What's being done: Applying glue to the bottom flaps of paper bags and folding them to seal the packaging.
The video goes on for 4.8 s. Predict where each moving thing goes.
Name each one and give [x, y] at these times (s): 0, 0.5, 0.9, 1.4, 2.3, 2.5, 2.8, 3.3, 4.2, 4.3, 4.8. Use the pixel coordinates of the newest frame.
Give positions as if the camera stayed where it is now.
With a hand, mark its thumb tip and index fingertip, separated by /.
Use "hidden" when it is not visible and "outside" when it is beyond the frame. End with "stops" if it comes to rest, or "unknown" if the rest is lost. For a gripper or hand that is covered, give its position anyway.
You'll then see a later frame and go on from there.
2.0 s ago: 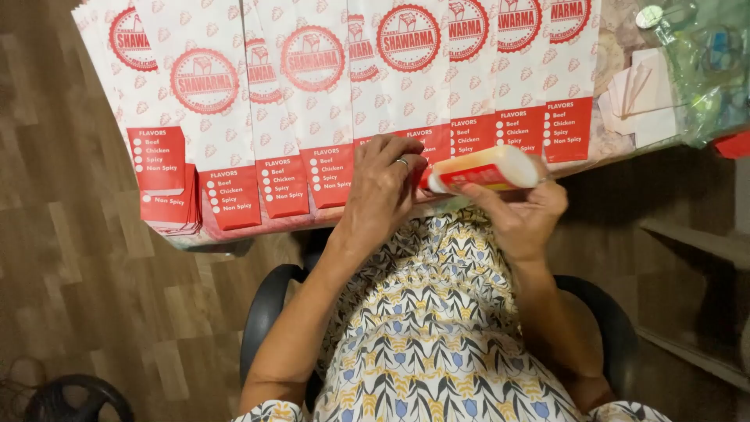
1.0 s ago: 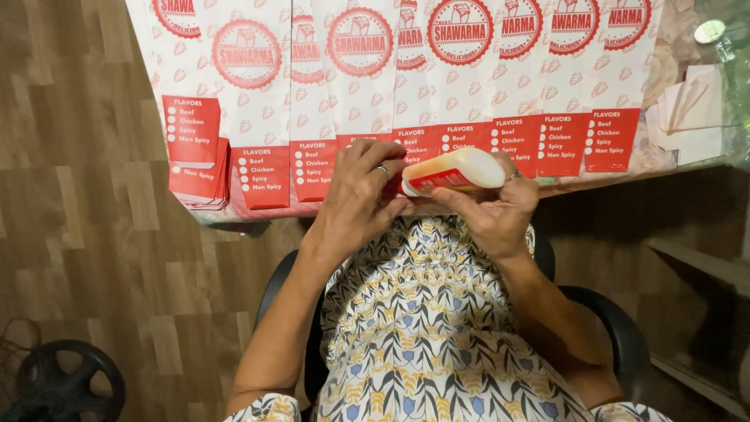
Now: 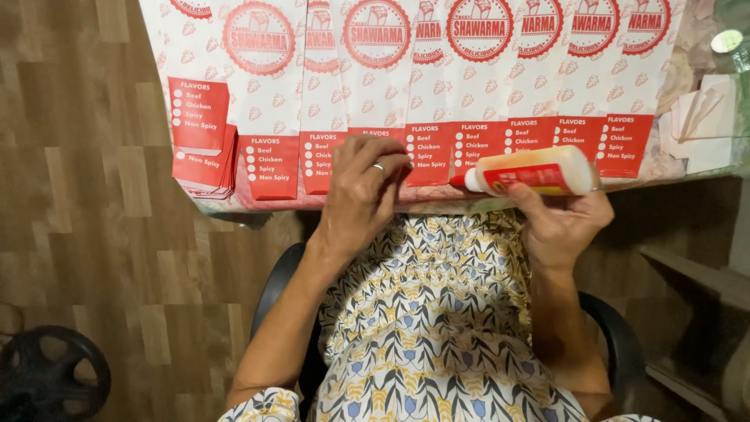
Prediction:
glue bottle with red nozzle: [527, 173] [438, 176] [445, 171] [437, 176] [399, 171] [368, 173] [366, 172] [376, 174] [348, 163] [327, 167] [310, 167]
left hand: [402, 168]/[410, 168] [371, 204]/[373, 173] [372, 201]/[372, 174] [365, 182]/[372, 175] [319, 197]/[312, 177] [322, 210]/[314, 177] [318, 209]/[312, 180] [314, 185]/[315, 180] [263, 198]/[252, 183] [263, 205]/[250, 183] [262, 211]/[250, 184]
right hand: [513, 186]/[540, 164] [427, 193]/[448, 167] [439, 188]/[461, 162] [431, 193]/[452, 165] [388, 191]/[408, 161] [358, 193]/[374, 164] [354, 191]/[370, 160] [365, 192]/[382, 163] [334, 188]/[349, 156] [318, 192]/[331, 159] [298, 191]/[308, 159]

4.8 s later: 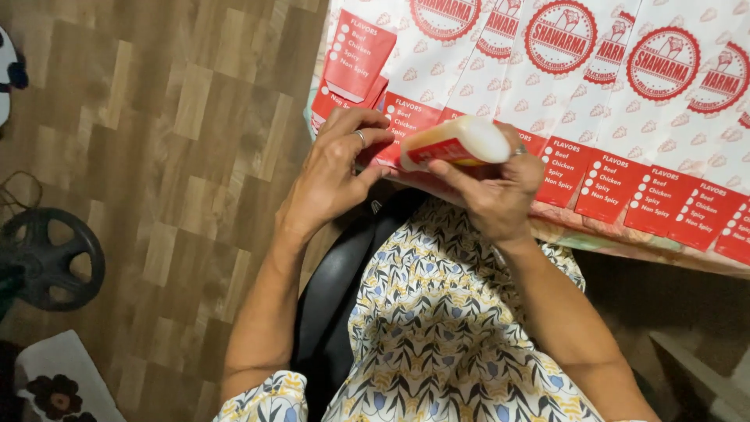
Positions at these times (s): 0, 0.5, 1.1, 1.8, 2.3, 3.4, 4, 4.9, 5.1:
glue bottle with red nozzle: [452, 144] [454, 147] [558, 174] outside hidden outside stops
red and white shawarma paper bag: [741, 223] [741, 223] [741, 223] [741, 223] [741, 223] outside outside outside outside
left hand: [387, 172]/[392, 141] [386, 152]/[395, 140] [377, 168]/[389, 145] [590, 183]/[599, 179] [709, 280]/[654, 265] outside outside outside outside
right hand: [439, 164]/[468, 136] [442, 164]/[467, 136] [563, 191]/[588, 174] outside unknown

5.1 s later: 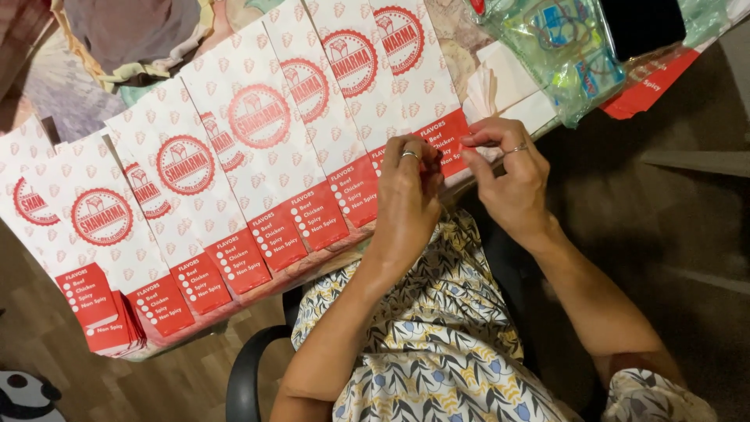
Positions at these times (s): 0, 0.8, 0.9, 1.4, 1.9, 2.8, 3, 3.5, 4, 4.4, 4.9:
left hand: [439, 172]/[435, 160] [402, 207]/[396, 194] [401, 207]/[393, 193] [401, 207]/[397, 205] [398, 199]/[393, 202] [392, 203]/[387, 192] [386, 205]/[385, 193] [395, 210]/[394, 203] [357, 235]/[345, 222] [358, 235]/[353, 237] [355, 224]/[348, 227]
right hand: [457, 147]/[473, 139] [418, 196]/[411, 179] [413, 199]/[405, 183] [422, 195]/[418, 191] [415, 186]/[426, 190] [410, 179]/[415, 174] [401, 183]/[416, 173] [409, 180]/[413, 179] [372, 229]/[361, 213] [378, 223]/[371, 219] [367, 212]/[376, 214]

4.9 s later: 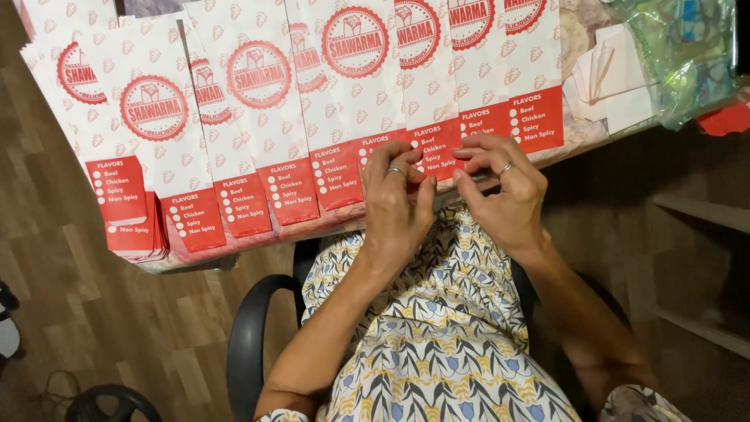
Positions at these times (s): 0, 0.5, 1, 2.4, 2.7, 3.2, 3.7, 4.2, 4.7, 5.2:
red and white shawarma paper bag: [315, 89] [315, 89] [315, 89] [315, 89] [315, 89] [315, 89] [315, 89] [315, 89] [327, 101] [326, 104]
left hand: [428, 177]/[422, 179] [430, 173]/[421, 170] [428, 177]/[422, 168] [377, 196]/[373, 197] [376, 192]/[367, 192] [378, 185]/[364, 177] [371, 189]/[365, 176] [330, 213]/[321, 199] [324, 220]/[321, 214] [321, 211]/[320, 217]
right hand: [453, 164]/[465, 168] [454, 156]/[460, 154] [442, 159]/[456, 151] [399, 184]/[402, 186] [388, 182]/[400, 179] [393, 176]/[397, 173] [382, 179]/[394, 171] [354, 204]/[346, 192] [353, 213]/[347, 204] [343, 203]/[348, 204]

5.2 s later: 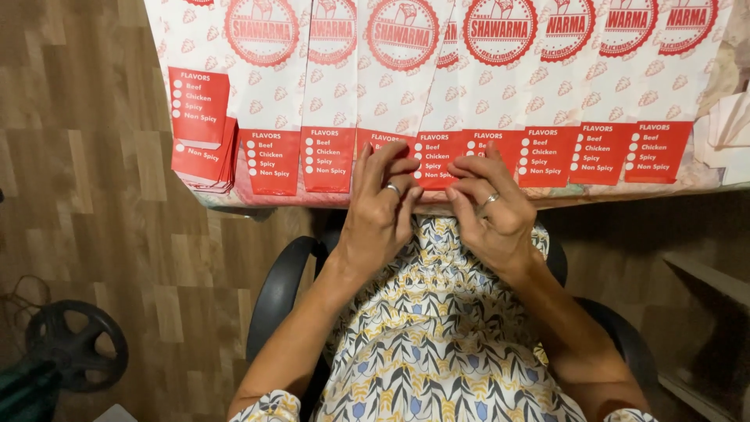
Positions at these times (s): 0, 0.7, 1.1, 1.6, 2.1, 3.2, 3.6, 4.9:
left hand: [419, 185]/[412, 191] [423, 174]/[416, 167] [419, 176]/[419, 164] [392, 201]/[398, 190] [390, 202]/[386, 176] [369, 194]/[366, 191] [375, 184]/[363, 186] [346, 188]/[347, 180]
right hand: [446, 182]/[450, 185] [449, 173]/[452, 164] [447, 173]/[453, 161] [449, 178]/[445, 167] [401, 199]/[406, 173] [400, 195]/[400, 189] [396, 182]/[406, 186] [402, 185]/[397, 181]

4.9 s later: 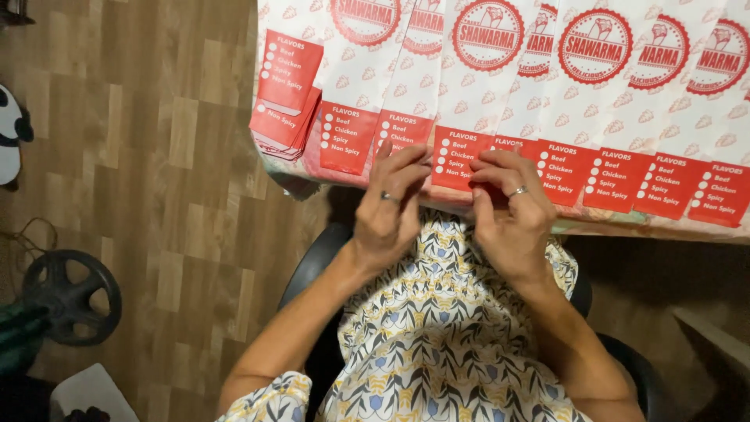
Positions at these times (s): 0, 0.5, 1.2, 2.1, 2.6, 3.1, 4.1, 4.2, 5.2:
left hand: [422, 175]/[427, 166] [383, 182]/[383, 159] [381, 169]/[373, 170] [375, 163]/[370, 148] [376, 164]/[370, 146] [318, 176]/[330, 158] [314, 174]/[315, 169] [314, 172]/[315, 168] [311, 156]/[303, 149]
right hand: [474, 182]/[474, 176] [399, 186]/[399, 170] [406, 175]/[410, 178] [405, 172]/[406, 159] [404, 171]/[406, 159] [396, 170]/[391, 162] [338, 178]/[342, 178] [338, 176]/[343, 177] [337, 161]/[351, 158]

